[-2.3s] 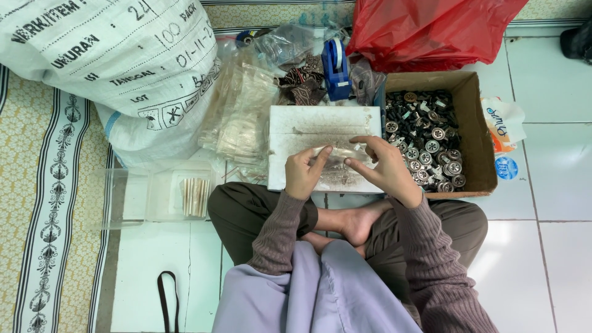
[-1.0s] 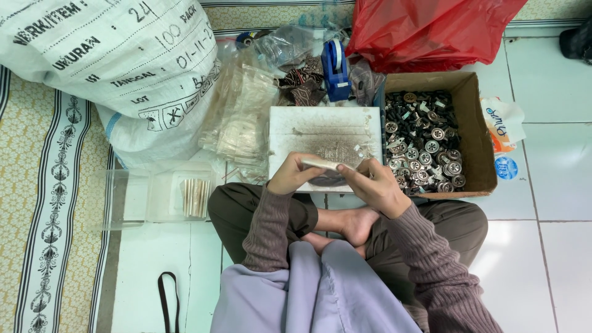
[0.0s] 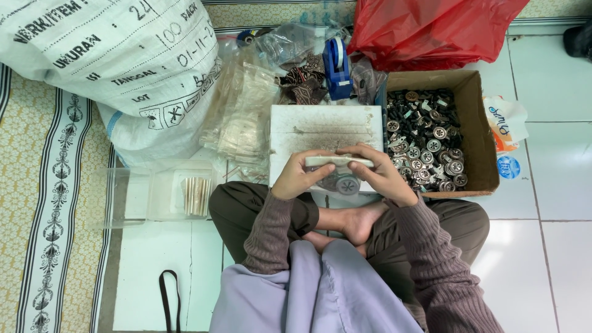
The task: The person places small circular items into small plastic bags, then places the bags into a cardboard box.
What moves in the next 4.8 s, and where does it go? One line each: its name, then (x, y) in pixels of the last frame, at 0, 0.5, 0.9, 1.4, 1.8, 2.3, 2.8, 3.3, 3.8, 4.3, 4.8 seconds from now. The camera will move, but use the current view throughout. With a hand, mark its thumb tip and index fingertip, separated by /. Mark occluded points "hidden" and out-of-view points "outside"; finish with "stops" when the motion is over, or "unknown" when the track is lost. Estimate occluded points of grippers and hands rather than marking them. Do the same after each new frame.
small clear bag of round parts with folded white top: (339, 170) (337, 167) (336, 164) (322, 145) (320, 144) (318, 139) (314, 131) (315, 132) stops
left hand: (334, 169)/(338, 158) (338, 164)/(342, 157) (337, 163)/(340, 155) (319, 144)/(320, 140) (317, 142)/(319, 139) (314, 137)/(315, 134) (311, 127)/(311, 127) (313, 128)/(314, 129) stops
right hand: (349, 159)/(335, 147) (346, 165)/(343, 156) (346, 161)/(349, 162) (361, 152)/(359, 130) (378, 149)/(377, 134) (375, 139)/(377, 123) (348, 80)/(350, 75) (342, 73)/(342, 77) (347, 85)/(351, 86) (346, 88)/(349, 90) (360, 81)/(358, 77)

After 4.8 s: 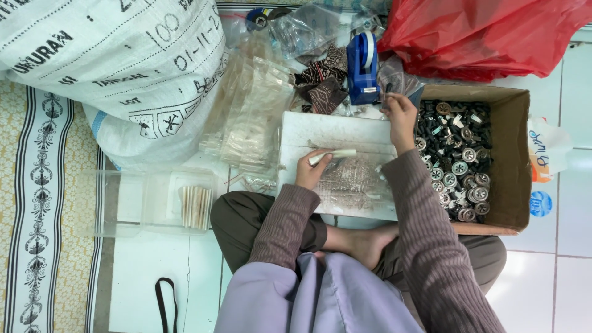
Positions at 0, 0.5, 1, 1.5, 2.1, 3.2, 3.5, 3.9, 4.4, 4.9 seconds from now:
small clear bag of round parts with folded white top: (335, 156) (341, 164) (367, 198) (374, 212) (369, 215) (342, 214) (312, 216) (224, 220) (158, 226) (171, 206)
left hand: (330, 155)/(331, 153) (337, 164)/(336, 162) (363, 192)/(360, 186) (367, 208)/(371, 200) (361, 215)/(366, 208) (338, 206)/(334, 197) (312, 209)/(306, 205) (225, 220)/(222, 221) (164, 230)/(163, 221) (168, 211)/(165, 204)
right hand: (389, 99)/(387, 93) (378, 202)/(377, 194) (378, 210)/(378, 203) (375, 218)/(378, 212) (369, 221)/(411, 195) (354, 230)/(348, 202) (317, 212)/(309, 208) (234, 215)/(226, 211) (157, 222)/(149, 222) (171, 202)/(161, 192)

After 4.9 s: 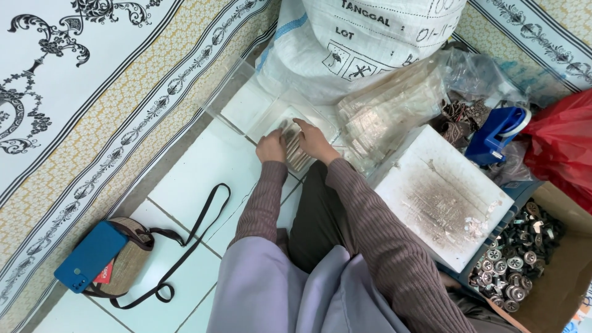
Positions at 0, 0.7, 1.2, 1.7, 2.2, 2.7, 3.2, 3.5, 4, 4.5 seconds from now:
brown patterned batik cloth: (462, 121) (462, 121) (462, 121) (462, 121) (462, 121) (465, 118) (472, 126) (438, 150) (442, 174) (449, 177)
left hand: (281, 137)/(281, 131) (289, 130)/(289, 128) (292, 131)/(290, 128) (290, 131)/(290, 124) (428, 131)/(430, 118) (464, 138)/(450, 140) (482, 146)/(484, 141) (452, 189)/(449, 179) (444, 185)/(438, 196) (449, 198)/(444, 198)
right hand: (299, 133)/(293, 118) (309, 141)/(300, 125) (308, 140)/(299, 125) (304, 140)/(307, 115) (429, 128)/(441, 114) (488, 139)/(484, 134) (529, 151)/(513, 139) (457, 180)/(450, 173) (458, 204)/(448, 207) (464, 204)/(454, 208)

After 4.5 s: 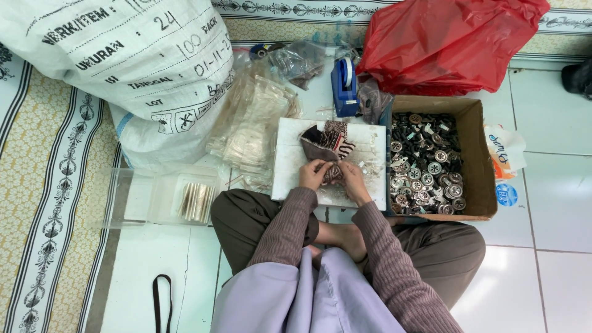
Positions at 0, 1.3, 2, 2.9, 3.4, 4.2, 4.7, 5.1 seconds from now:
brown patterned batik cloth: (327, 146) (325, 147) (329, 151) (333, 158) (341, 179) (332, 192) (317, 174) (329, 173)
left hand: (330, 163)/(330, 165) (319, 170)/(319, 166) (317, 170)/(317, 169) (312, 166)/(318, 175) (323, 177)/(339, 172) (320, 179)/(332, 180) (314, 180)/(326, 165) (331, 196)/(335, 187)
right hand: (339, 161)/(334, 169) (327, 161)/(330, 146) (322, 175)/(326, 184) (365, 170)/(359, 155) (410, 181)/(366, 158) (387, 187)/(335, 169) (401, 191)/(343, 175) (398, 195)/(340, 187)

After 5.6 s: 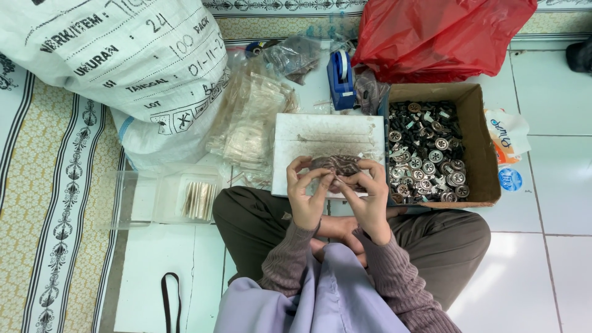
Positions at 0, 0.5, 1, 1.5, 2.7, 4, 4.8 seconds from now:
brown patterned batik cloth: (335, 169) (332, 183) (315, 168) (326, 163) (332, 207) (349, 182) (317, 180)
left hand: (331, 172)/(329, 170) (326, 174)/(325, 172) (283, 161)/(281, 156) (328, 175)/(326, 174) (330, 179)/(334, 176) (335, 176)/(340, 168) (315, 174)/(319, 170)
right hand: (341, 181)/(344, 181) (336, 189)/(337, 188) (364, 176)/(361, 159) (361, 178)/(340, 168) (333, 185)/(342, 208) (372, 170)/(371, 187) (411, 166)/(375, 156)

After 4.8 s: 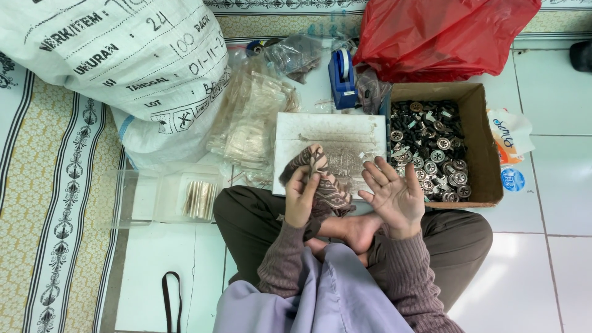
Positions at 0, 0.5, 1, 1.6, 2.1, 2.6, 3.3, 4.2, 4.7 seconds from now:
brown patterned batik cloth: (319, 180) (338, 191) (347, 189) (321, 185) (327, 184) (336, 183) (326, 200) (322, 182) (309, 163)
left hand: (317, 175)/(321, 171) (347, 183)/(350, 184) (335, 187)/(332, 182) (302, 163)/(299, 159) (297, 163)/(289, 173) (322, 194)/(312, 149) (331, 187)/(327, 182) (295, 176)/(294, 170) (323, 173)/(325, 166)
right hand: (414, 167)/(377, 157) (354, 184)/(348, 178) (357, 183)/(368, 187) (346, 189)/(343, 189) (353, 192)/(358, 201) (349, 186)/(340, 192) (339, 192)/(342, 194) (348, 187)/(347, 181) (320, 174)/(320, 159)

